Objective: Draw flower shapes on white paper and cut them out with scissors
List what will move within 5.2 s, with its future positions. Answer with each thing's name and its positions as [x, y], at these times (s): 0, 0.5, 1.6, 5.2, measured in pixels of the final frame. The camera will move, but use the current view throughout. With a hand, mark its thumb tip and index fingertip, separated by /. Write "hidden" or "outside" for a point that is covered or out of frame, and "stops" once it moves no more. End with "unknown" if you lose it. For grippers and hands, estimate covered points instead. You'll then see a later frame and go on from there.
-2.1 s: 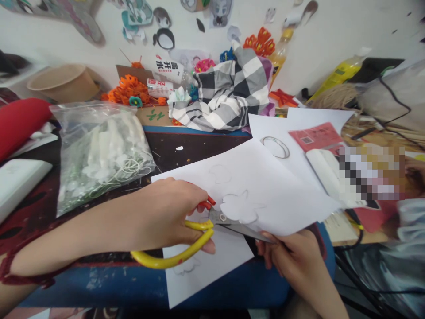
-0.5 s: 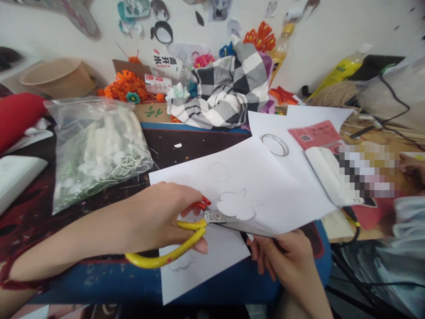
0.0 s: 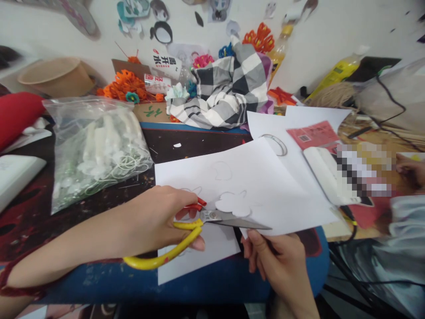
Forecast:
scissors with yellow and red handles: [205, 217] [198, 220] [182, 244] [124, 253]
white paper with flower sketches: [240, 197] [238, 197] [232, 203] [189, 218]
left hand: [206, 249]/[190, 225] [201, 248]/[181, 231] [186, 269]/[168, 266] [109, 291]/[106, 261]
right hand: [247, 230]/[247, 257] [238, 234]/[233, 251] [220, 245]/[206, 262] [242, 249]/[241, 254]

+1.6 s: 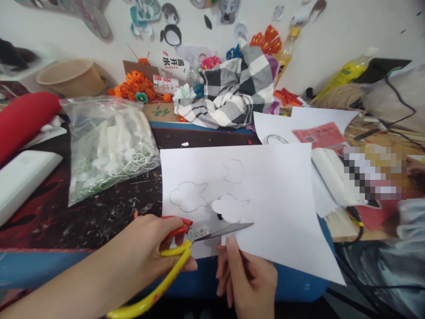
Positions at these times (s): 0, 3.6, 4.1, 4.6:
scissors with yellow and red handles: [191, 237] [139, 243] [128, 248] [128, 154]
white paper with flower sketches: [239, 200] [197, 214] [205, 210] [238, 117]
left hand: [196, 260]/[179, 258] [125, 277]/[121, 250] [113, 280]/[108, 253] [152, 137]/[160, 130]
right hand: [228, 239]/[214, 256] [250, 243]/[249, 249] [260, 250]/[250, 243] [256, 134]/[262, 129]

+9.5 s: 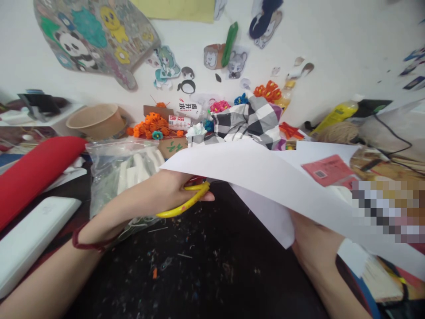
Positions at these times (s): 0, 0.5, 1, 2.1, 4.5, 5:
scissors with yellow and red handles: [198, 191] [203, 191] [209, 189] [213, 186] [198, 196] [179, 199]
white paper with flower sketches: hidden hidden [275, 170] hidden [268, 194] [269, 185]
left hand: [213, 192]/[211, 182] [217, 193]/[215, 184] [225, 194]/[212, 192] [226, 193]/[205, 195] [193, 220]/[199, 198] [166, 218]/[179, 193]

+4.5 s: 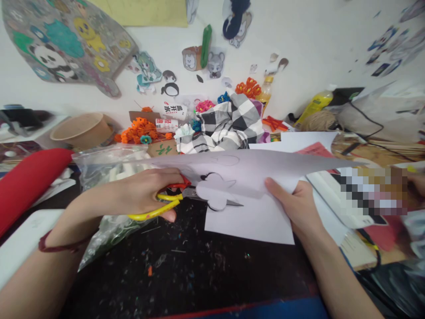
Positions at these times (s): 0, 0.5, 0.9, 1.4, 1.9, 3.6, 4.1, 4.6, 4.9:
scissors with yellow and red handles: [185, 193] [167, 198] [142, 224] [158, 269] [158, 271] [166, 275] [162, 281] [165, 284] [172, 294]
white paper with flower sketches: [251, 184] [251, 176] [256, 169] [269, 217] [271, 235] [265, 242] [266, 244] [269, 247] [278, 257]
left hand: [180, 215]/[186, 195] [155, 216]/[167, 192] [152, 252]/[138, 230] [163, 292]/[154, 282] [166, 296]/[152, 294] [174, 294]/[156, 290] [171, 298]/[146, 302] [175, 302]/[152, 312] [184, 316]/outside
right hand: [265, 181]/[265, 182] [271, 175]/[267, 183] [281, 212]/[271, 200] [225, 262]/[232, 244] [226, 265]/[225, 288] [225, 274]/[230, 306] [225, 274]/[236, 316] [225, 277]/[229, 316] [225, 282]/outside

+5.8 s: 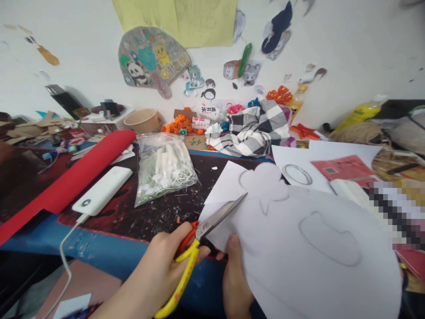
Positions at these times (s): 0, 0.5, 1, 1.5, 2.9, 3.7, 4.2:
left hand: [208, 246]/[188, 255] [205, 250]/[187, 259] [204, 248]/[182, 257] [194, 264]/[188, 246] [202, 246]/[189, 251] stops

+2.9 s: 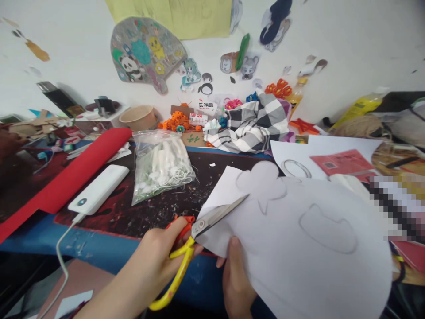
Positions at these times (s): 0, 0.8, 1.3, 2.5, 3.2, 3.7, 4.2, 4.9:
scissors with yellow and red handles: [195, 232] [195, 234] [195, 235] [201, 242] [201, 241] [197, 233] [178, 218] [186, 222]
white paper with flower sketches: [290, 237] [291, 237] [291, 237] hidden hidden [299, 244] [288, 231] [285, 217]
left hand: [199, 244]/[186, 249] [199, 242]/[187, 251] [198, 241]/[188, 252] [208, 255]/[201, 260] [208, 251]/[201, 258] [195, 256]/[189, 246] [181, 239]/[176, 223] [180, 241]/[177, 222]

